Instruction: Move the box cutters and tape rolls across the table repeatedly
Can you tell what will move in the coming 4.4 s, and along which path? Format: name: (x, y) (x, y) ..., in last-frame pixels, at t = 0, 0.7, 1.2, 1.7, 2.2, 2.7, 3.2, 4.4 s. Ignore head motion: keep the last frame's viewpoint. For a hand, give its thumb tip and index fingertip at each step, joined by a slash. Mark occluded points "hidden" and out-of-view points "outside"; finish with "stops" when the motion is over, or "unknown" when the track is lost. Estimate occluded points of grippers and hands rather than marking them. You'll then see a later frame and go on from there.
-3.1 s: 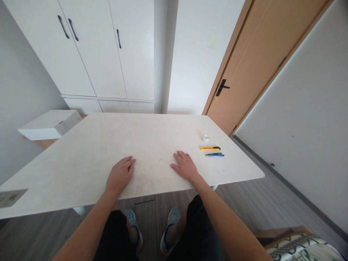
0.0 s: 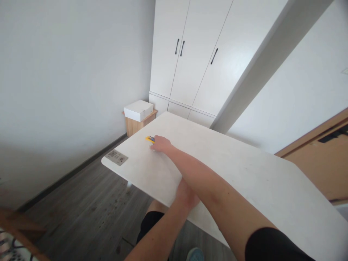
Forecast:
yellow box cutter: (150, 139) (164, 130) (168, 135) (166, 150) stops
blue box cutter: (152, 138) (165, 130) (170, 136) (172, 143) (174, 150) stops
right hand: (152, 148)/(154, 141) (159, 134)/(166, 133) (168, 140)/(170, 138) unknown

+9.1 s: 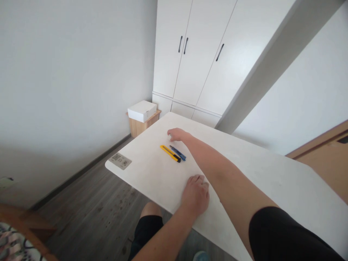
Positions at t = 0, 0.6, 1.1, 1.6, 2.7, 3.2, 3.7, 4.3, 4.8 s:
clear tape roll: (191, 154) (253, 196) (232, 192) (233, 191) (311, 212) (312, 214) (312, 212) (320, 219) (320, 219)
right hand: (171, 140)/(168, 135) (254, 204)/(244, 190) (236, 198)/(228, 186) (236, 199)/(228, 186) (317, 223)/(301, 207) (318, 226)/(304, 209) (313, 219)/(309, 198) (265, 222)/(262, 210) (206, 170)/(202, 168)

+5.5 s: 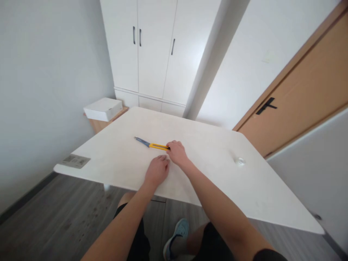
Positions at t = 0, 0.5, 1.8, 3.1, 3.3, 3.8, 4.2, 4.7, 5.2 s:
yellow box cutter: (160, 147) (244, 173) (247, 175) stops
blue box cutter: (143, 142) (143, 142) (169, 147) (266, 187) stops
right hand: (169, 150)/(167, 148) (251, 177)/(246, 173) (174, 149)/(173, 148) (194, 172)/(196, 162) unknown

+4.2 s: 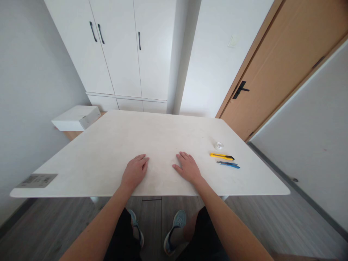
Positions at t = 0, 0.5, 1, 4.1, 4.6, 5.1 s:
white table: (161, 147) (161, 147) (161, 147) hidden hidden (154, 154)

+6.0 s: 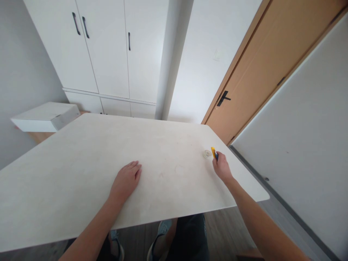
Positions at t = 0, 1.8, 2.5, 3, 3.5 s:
yellow box cutter: (214, 153) (80, 141) (83, 152) (77, 151) (77, 151)
blue box cutter: (216, 156) (83, 138) (94, 154) (86, 149) (86, 149)
right hand: (214, 158)/(213, 152) (68, 143)/(83, 138) (85, 144)/(94, 141) (145, 158)/(144, 153) (180, 174)/(183, 164)

